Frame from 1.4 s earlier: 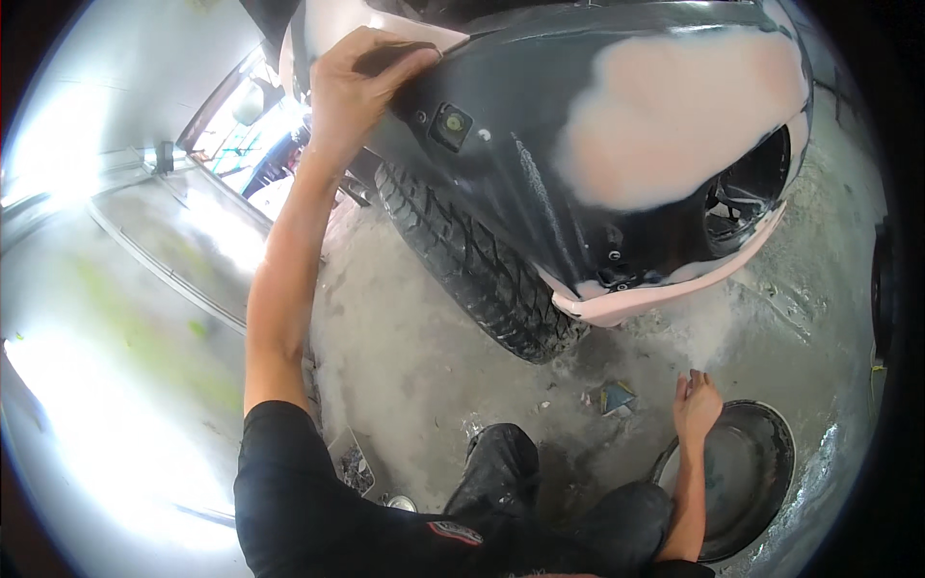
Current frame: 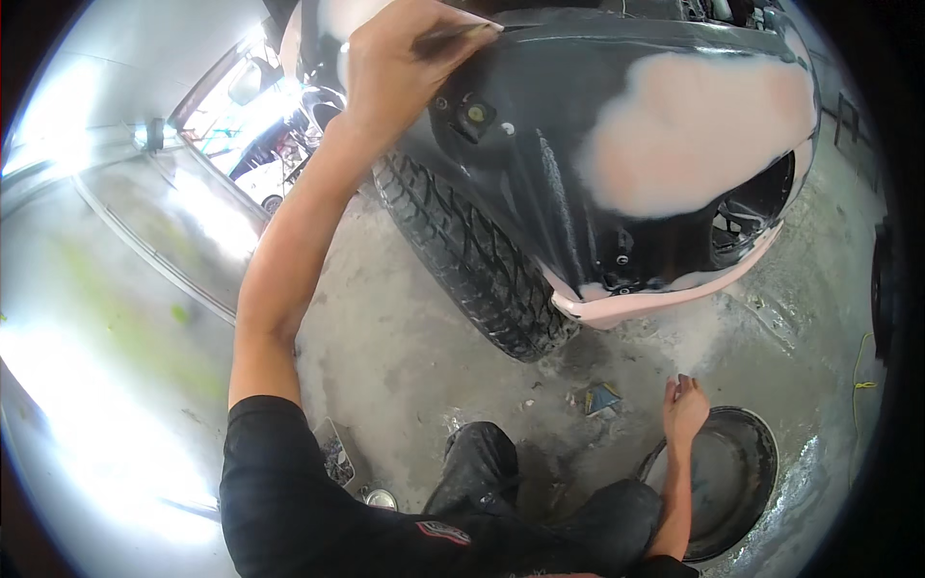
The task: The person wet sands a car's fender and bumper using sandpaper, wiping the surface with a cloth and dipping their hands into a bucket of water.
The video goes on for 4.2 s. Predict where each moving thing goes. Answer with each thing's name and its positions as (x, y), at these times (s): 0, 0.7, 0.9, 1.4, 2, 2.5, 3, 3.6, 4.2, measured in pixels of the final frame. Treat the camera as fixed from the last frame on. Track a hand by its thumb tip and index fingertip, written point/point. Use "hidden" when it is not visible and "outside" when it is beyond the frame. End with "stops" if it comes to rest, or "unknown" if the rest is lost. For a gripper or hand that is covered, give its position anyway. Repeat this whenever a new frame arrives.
dark folded sandpaper: (438, 40) (377, 67) (371, 66) (437, 20) (443, 14) (394, 63) (403, 68) (449, 48) (438, 41)
left hand: (487, 37)/(472, 20) (429, 55)/(411, 44) (417, 62)/(404, 47) (468, 42)/(456, 21) (486, 26)/(462, 9) (443, 54)/(432, 34) (430, 60)/(430, 45) (473, 41)/(468, 25) (471, 39)/(464, 22)

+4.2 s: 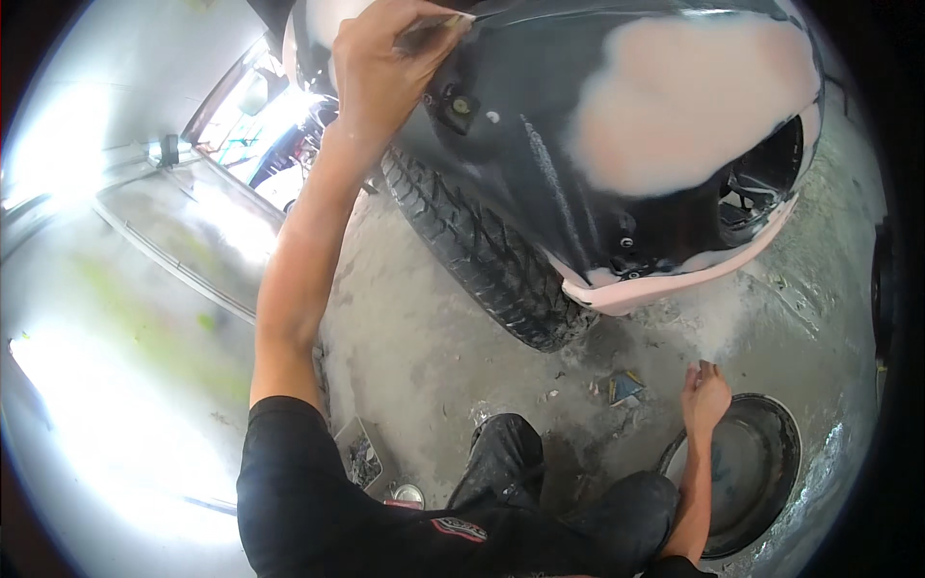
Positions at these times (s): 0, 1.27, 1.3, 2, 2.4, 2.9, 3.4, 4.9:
dark folded sandpaper: (425, 35) (444, 22) (438, 31) (402, 25) (448, 5) (354, 64) (454, 26) (391, 26)
left hand: (457, 29)/(448, 13) (479, 14)/(467, 1) (471, 18)/(461, 5) (462, 20)/(443, 16) (483, 1)/(460, 3) (417, 49)/(406, 40) (470, 29)/(464, 18) (445, 35)/(433, 23)

